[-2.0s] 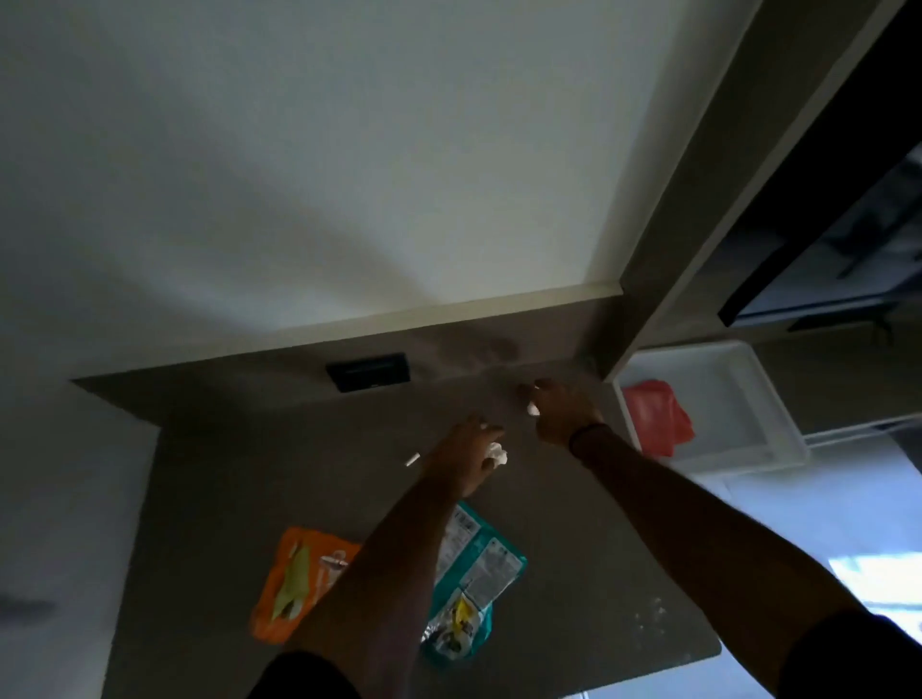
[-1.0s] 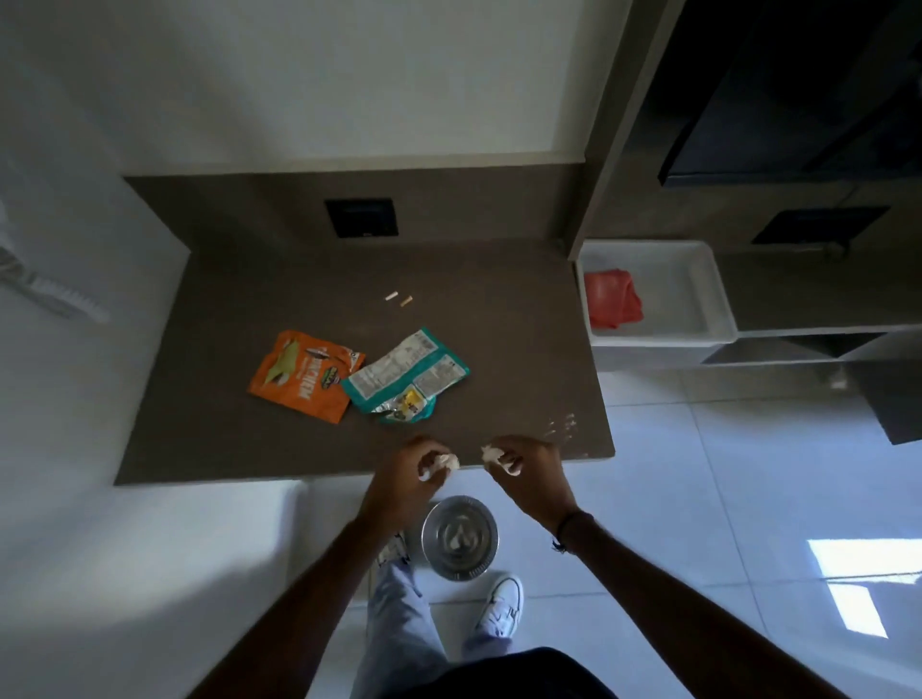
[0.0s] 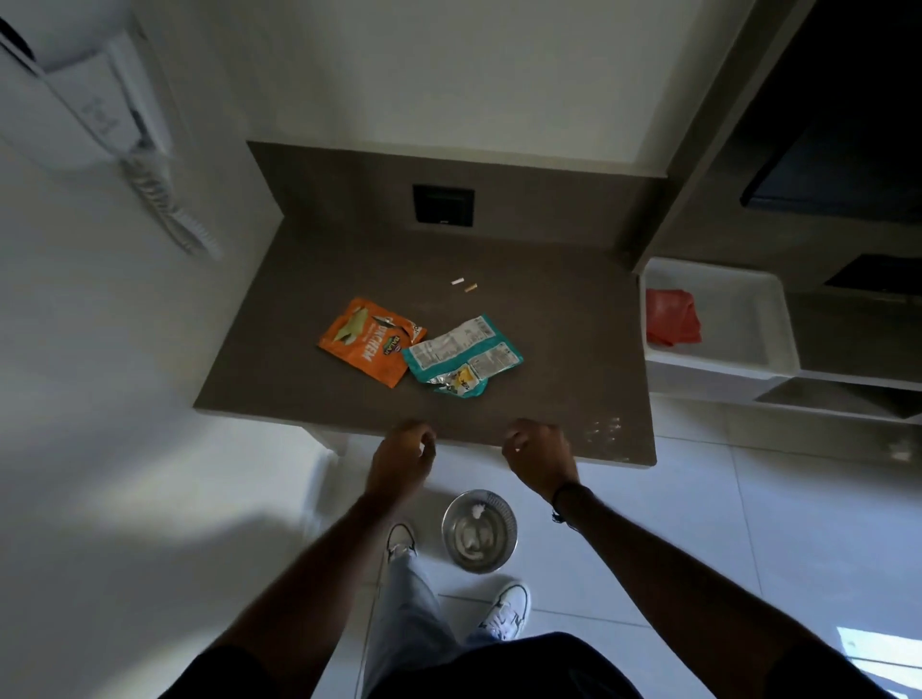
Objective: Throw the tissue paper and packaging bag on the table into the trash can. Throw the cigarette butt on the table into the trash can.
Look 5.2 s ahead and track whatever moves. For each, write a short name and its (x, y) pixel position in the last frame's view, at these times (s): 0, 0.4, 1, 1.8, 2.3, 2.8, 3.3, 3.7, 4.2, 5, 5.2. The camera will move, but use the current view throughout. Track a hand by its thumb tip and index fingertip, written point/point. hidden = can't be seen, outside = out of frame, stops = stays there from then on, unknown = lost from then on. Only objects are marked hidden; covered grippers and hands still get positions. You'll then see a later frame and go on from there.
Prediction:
orange snack bag: (372, 340) (381, 342) (386, 347) (421, 372) (500, 469) (509, 509) (500, 528) stops
teal snack bag: (462, 357) (462, 357) (437, 330) (424, 364) (514, 495) (492, 527) (475, 530) stops
white cigarette butt: (457, 281) (457, 281) (457, 281) (457, 281) (457, 281) (457, 281) (457, 281) (457, 281) (461, 281) (457, 426) (465, 480)
orange-brown cigarette butt: (471, 288) (471, 288) (471, 288) (471, 288) (471, 288) (471, 288) (471, 288) (471, 288) (472, 287) (506, 432) hidden
left hand: (426, 440)/(428, 443) (369, 342)/(356, 325) (363, 330)/(359, 312) (384, 352)/(380, 342) (434, 409)/(418, 370) (430, 407)/(413, 369) (434, 407)/(417, 368) (431, 369)/(417, 338) (456, 281)/(456, 276) (454, 435)/(462, 427) (463, 484)/(470, 469)
right hand: (515, 437)/(507, 439) (480, 351)/(513, 322) (461, 325)/(458, 323) (443, 357)/(445, 359) (558, 495)/(553, 483) (519, 518)/(513, 512) (503, 519)/(498, 516) (483, 372)/(488, 360) (474, 282)/(480, 283) (508, 442)/(498, 443) (507, 488)/(503, 480)

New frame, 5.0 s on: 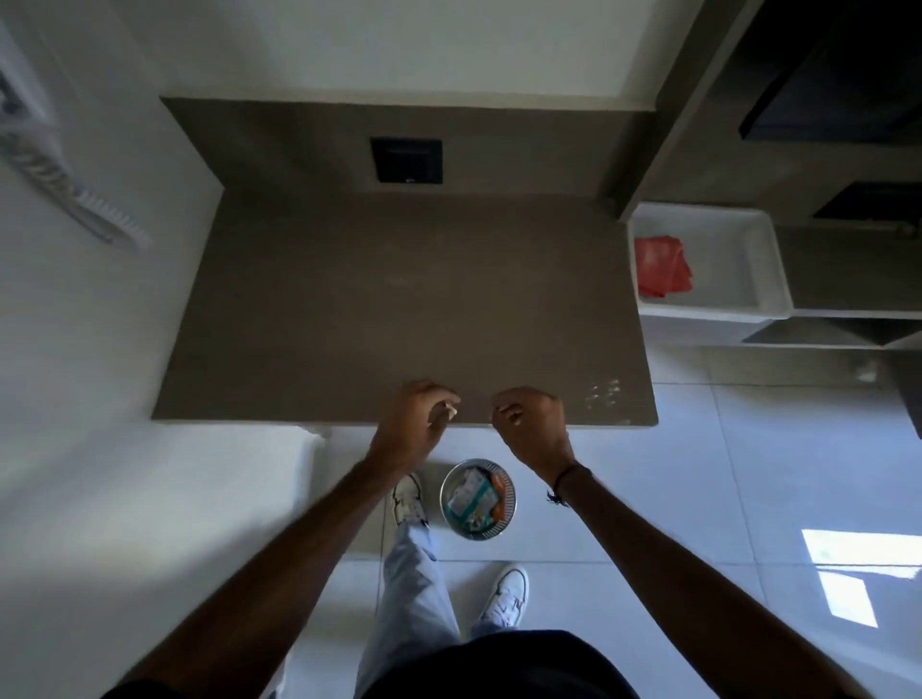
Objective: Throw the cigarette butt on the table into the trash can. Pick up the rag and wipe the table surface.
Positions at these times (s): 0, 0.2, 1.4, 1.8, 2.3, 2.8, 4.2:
white cigarette butt: (449, 408) (464, 464) hidden hidden hidden hidden hidden
red rag: (663, 267) (663, 267) (663, 267) (664, 263) (648, 276) (598, 295) hidden
left hand: (448, 418)/(456, 409) (463, 468)/(468, 451) (649, 255)/(641, 246) (663, 254)/(660, 229) (640, 257)/(644, 246) (572, 306)/(568, 280) (450, 499)/(444, 497)
right hand: (506, 420)/(496, 422) (510, 467)/(504, 459) (688, 268)/(704, 262) (667, 267)/(680, 269) (656, 279)/(663, 278) (624, 318)/(633, 315) (505, 502)/(508, 503)

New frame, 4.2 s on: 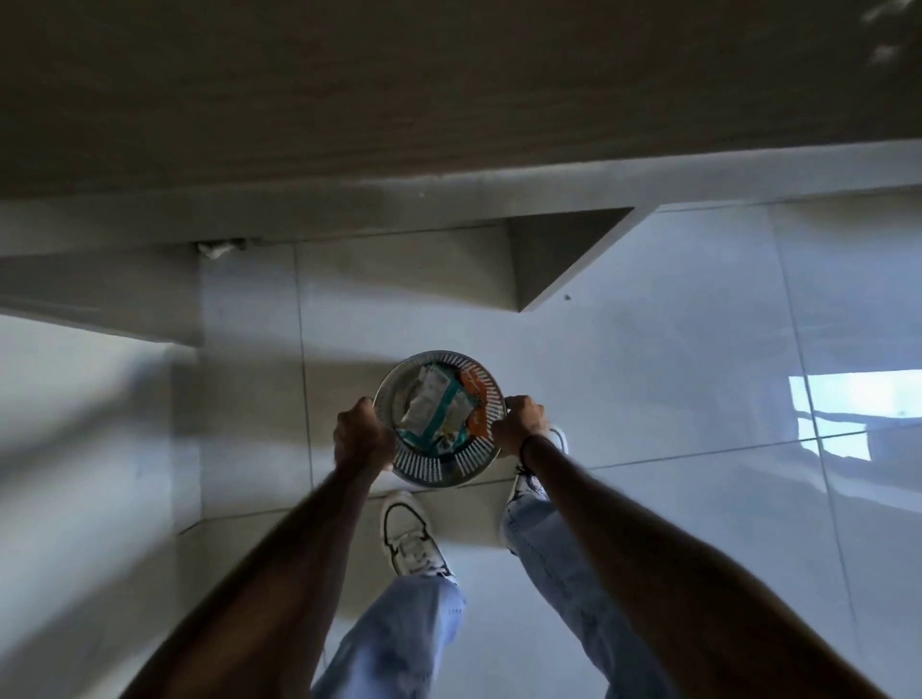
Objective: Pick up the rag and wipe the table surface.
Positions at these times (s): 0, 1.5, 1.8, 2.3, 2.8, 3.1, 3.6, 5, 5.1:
red rag: hidden outside outside outside outside outside (373, 218) outside outside
round metal trash can: (439, 418) (514, 441) (516, 441) (508, 431) (467, 448) (425, 453) (337, 460) (153, 442) (156, 443)
left hand: (388, 429)/(379, 425) (385, 456)/(378, 459) (398, 459)/(385, 457) (384, 515)/(361, 494) (323, 531)/(305, 512) (269, 509)/(260, 508) (143, 535)/(147, 548) outside outside
right hand: (488, 420)/(492, 420) outside outside outside unknown

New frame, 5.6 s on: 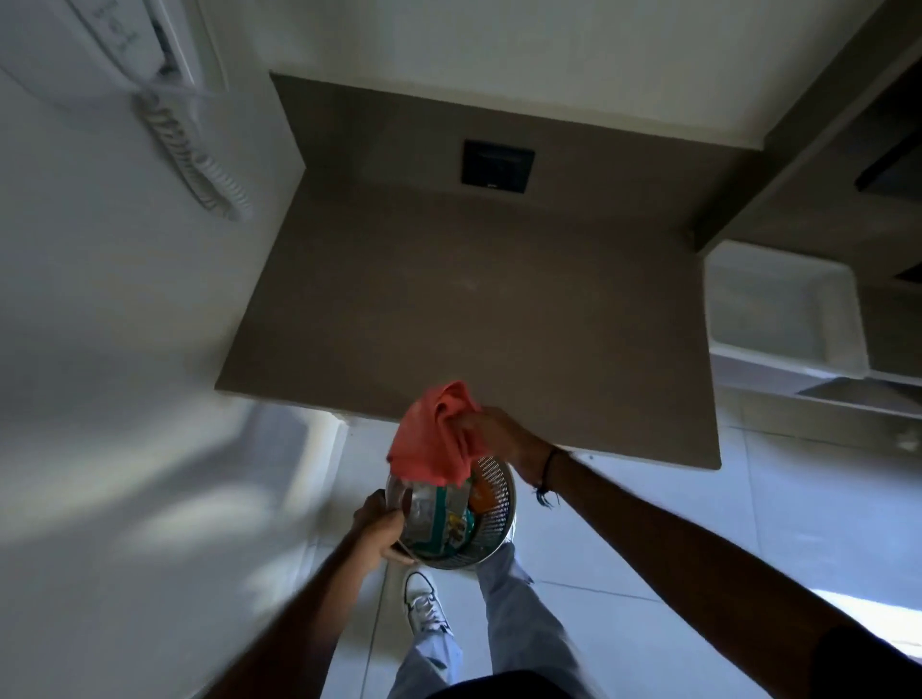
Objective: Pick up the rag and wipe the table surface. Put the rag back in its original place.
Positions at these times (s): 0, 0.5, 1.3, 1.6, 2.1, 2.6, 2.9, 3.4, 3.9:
red rag: (435, 435) (511, 386) (520, 386) (520, 386) (520, 386) (520, 386) (520, 390) (628, 352) (734, 308)
round metal trash can: (451, 509) (464, 524) (482, 524) (473, 525) (464, 521) (465, 522) (465, 522) (465, 522) hidden
left hand: (412, 503)/(408, 513) (420, 534)/(411, 529) (450, 521)/(447, 516) (444, 531)/(441, 524) (440, 544)/(434, 525) (470, 447)/(480, 445) (510, 391)/(495, 372) (647, 338)/(655, 328) (751, 289)/(746, 286)
right hand: (453, 422)/(445, 424) (502, 433)/(519, 371) (523, 525)/(517, 519) (507, 524)/(506, 513) (499, 527)/(505, 520) (555, 459)/(548, 455) (543, 401)/(550, 413) (677, 350)/(677, 339) (781, 301)/(780, 291)

